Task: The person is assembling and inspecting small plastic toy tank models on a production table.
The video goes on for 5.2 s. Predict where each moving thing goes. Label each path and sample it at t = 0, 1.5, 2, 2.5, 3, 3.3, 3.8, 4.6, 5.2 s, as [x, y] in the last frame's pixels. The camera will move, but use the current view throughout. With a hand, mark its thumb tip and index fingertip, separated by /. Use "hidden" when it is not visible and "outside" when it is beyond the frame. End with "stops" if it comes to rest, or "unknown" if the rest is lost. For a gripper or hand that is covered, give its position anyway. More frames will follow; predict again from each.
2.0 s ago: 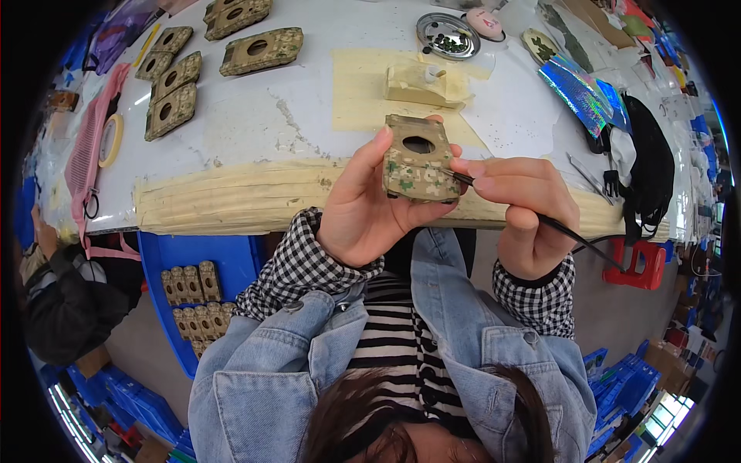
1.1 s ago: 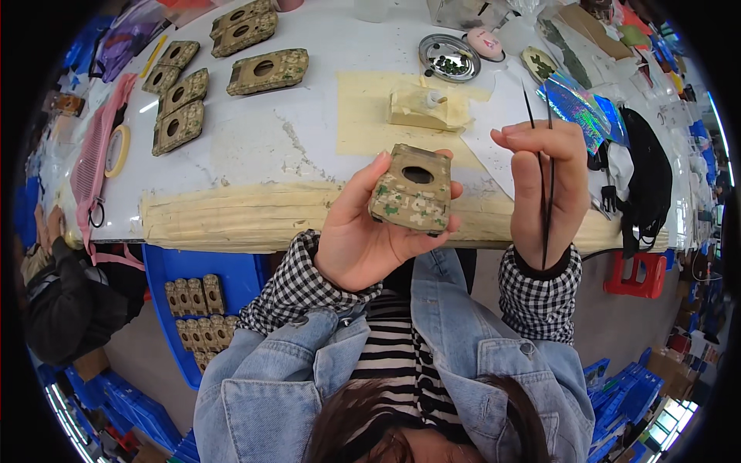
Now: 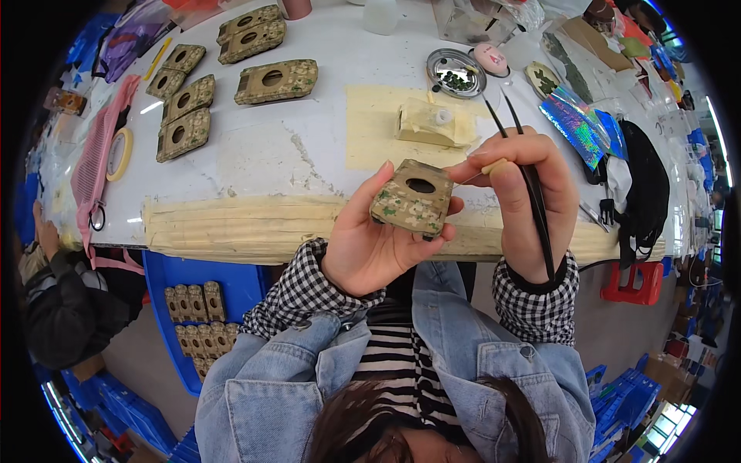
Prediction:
camouflage toy tank hull: [413, 198] [414, 198] [402, 199] [401, 199] [402, 199] [402, 199] [403, 202] [433, 228] [475, 232]
black tweezers: [530, 183] [527, 184] [501, 144] [517, 194] [503, 193] [504, 192] [501, 140] [581, 200] [580, 193]
glue needle with tape-wrapped handle: [490, 168] [485, 163] [457, 111] [472, 170] [457, 177] [458, 174] [457, 108] [428, 106] [428, 106]
left hand: [380, 164]/[449, 173] [377, 164]/[447, 173] [374, 167]/[443, 167] [375, 167]/[445, 169] [373, 168]/[440, 174] [375, 167]/[444, 173] [376, 168]/[446, 170] [408, 172]/[463, 180] [469, 187]/[486, 191]
right hand: [493, 163]/[484, 153] [489, 159]/[479, 153] [472, 112]/[479, 103] [481, 170]/[467, 159] [462, 175]/[452, 165] [463, 173]/[451, 164] [471, 106]/[480, 103] [567, 190]/[558, 177] [564, 183]/[552, 174]

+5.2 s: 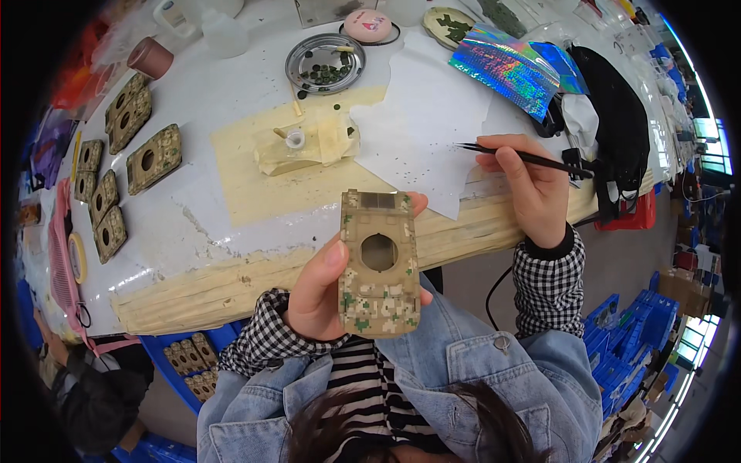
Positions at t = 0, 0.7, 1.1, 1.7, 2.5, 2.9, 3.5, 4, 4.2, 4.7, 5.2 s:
camouflage toy tank hull: [379, 263] [377, 263] [376, 263] [376, 261] [357, 266] [318, 285] [318, 311] [316, 300] [316, 311] [330, 333] [332, 336]
black tweezers: [528, 159] [515, 176] [517, 175] [514, 175] [495, 245] [473, 283] [475, 290] [498, 243] [504, 227] [493, 201] [489, 197]
right hand: [502, 151]/[485, 143] [483, 167]/[479, 150] [485, 165]/[479, 149] [484, 165]/[478, 148] [455, 239]/[456, 198] [428, 286]/[422, 242] [427, 300]/[419, 246] [473, 248]/[445, 208] [504, 220]/[450, 202] [490, 193]/[438, 216] [478, 192]/[431, 219]

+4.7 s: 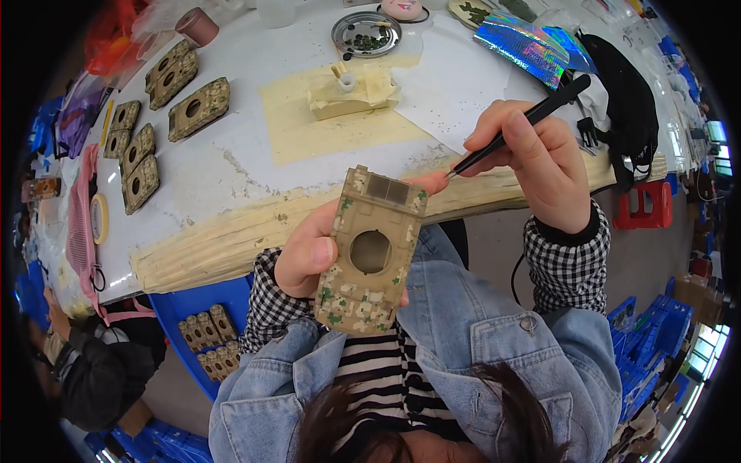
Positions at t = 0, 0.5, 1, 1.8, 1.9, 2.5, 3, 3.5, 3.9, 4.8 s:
camouflage toy tank hull: [370, 251] [373, 253] [370, 250] [361, 185] stops
black tweezers: [519, 124] [514, 121] [509, 118] [515, 165] [505, 168] [498, 161] [501, 172] [499, 166] [491, 136] [490, 139]
left hand: [324, 238]/[409, 190] [310, 252]/[410, 203] [317, 247]/[410, 199] [300, 165]/[373, 134] [297, 165]/[377, 135] [303, 164]/[383, 139] [301, 163]/[382, 138] [305, 162]/[382, 138] [308, 161]/[387, 148] [311, 164]/[387, 149]
right hand: [516, 114]/[473, 142] [505, 113]/[467, 147] [497, 110]/[463, 146] [501, 158]/[448, 159] [481, 165]/[434, 166] [469, 161]/[425, 166] [457, 174]/[425, 170] [467, 167]/[428, 167] [463, 137]/[419, 165] [451, 147]/[416, 166]

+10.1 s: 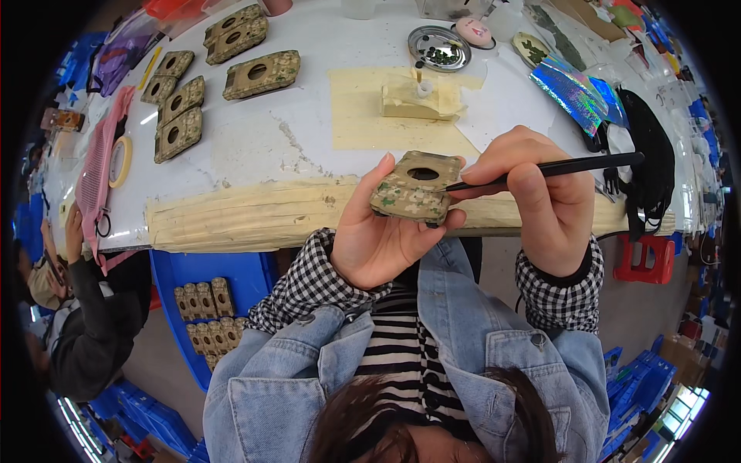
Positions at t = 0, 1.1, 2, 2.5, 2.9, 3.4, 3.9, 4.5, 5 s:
camouflage toy tank hull: hidden [416, 187] [415, 186] [405, 184] [372, 175] [379, 180] [371, 144] [363, 142] [346, 129]
black tweezers: [544, 170] hidden [541, 170] [558, 179] [530, 243] [531, 246] [575, 226] [553, 181] [476, 99]

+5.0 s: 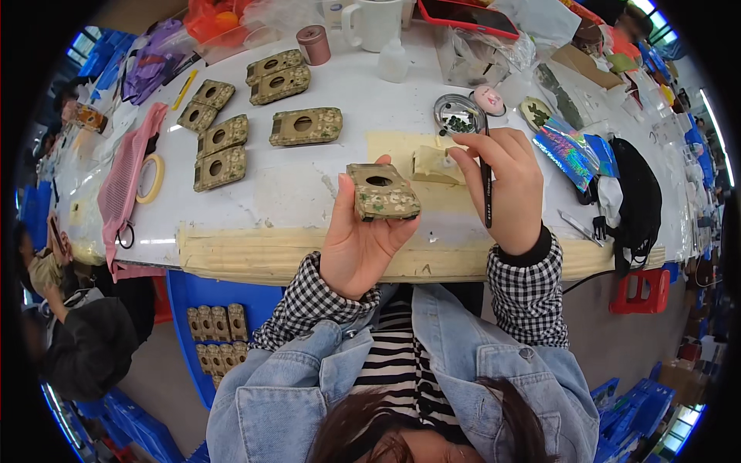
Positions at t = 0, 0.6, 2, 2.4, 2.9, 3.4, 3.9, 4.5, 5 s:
camouflage toy tank hull: [382, 191] [380, 199] [384, 201] [378, 204] [369, 208] [369, 213] [368, 212] [297, 239] [221, 328]
black tweezers: [486, 174] [507, 180] [480, 180] [510, 171] [478, 171] [499, 180] [486, 243] [499, 253] [460, 270]
glue needle with tape-wrapped handle: [455, 148] [462, 152] [440, 171] [468, 150] [449, 152] [443, 155] [443, 155] hidden hidden
left hand: [331, 179]/[389, 161] [329, 182]/[386, 161] [326, 180]/[396, 165] [333, 181]/[391, 161] [335, 188]/[387, 155] [329, 202]/[378, 149] [333, 202]/[371, 149] [253, 266]/[274, 182] [219, 330]/[208, 318]
right hand: [465, 154]/[469, 141] [468, 156]/[479, 148] [451, 156]/[442, 158] [477, 143]/[483, 140] [454, 150]/[458, 140] [468, 150]/[471, 136] [544, 229]/[474, 193] [546, 233]/[486, 211] [514, 256]/[449, 254]

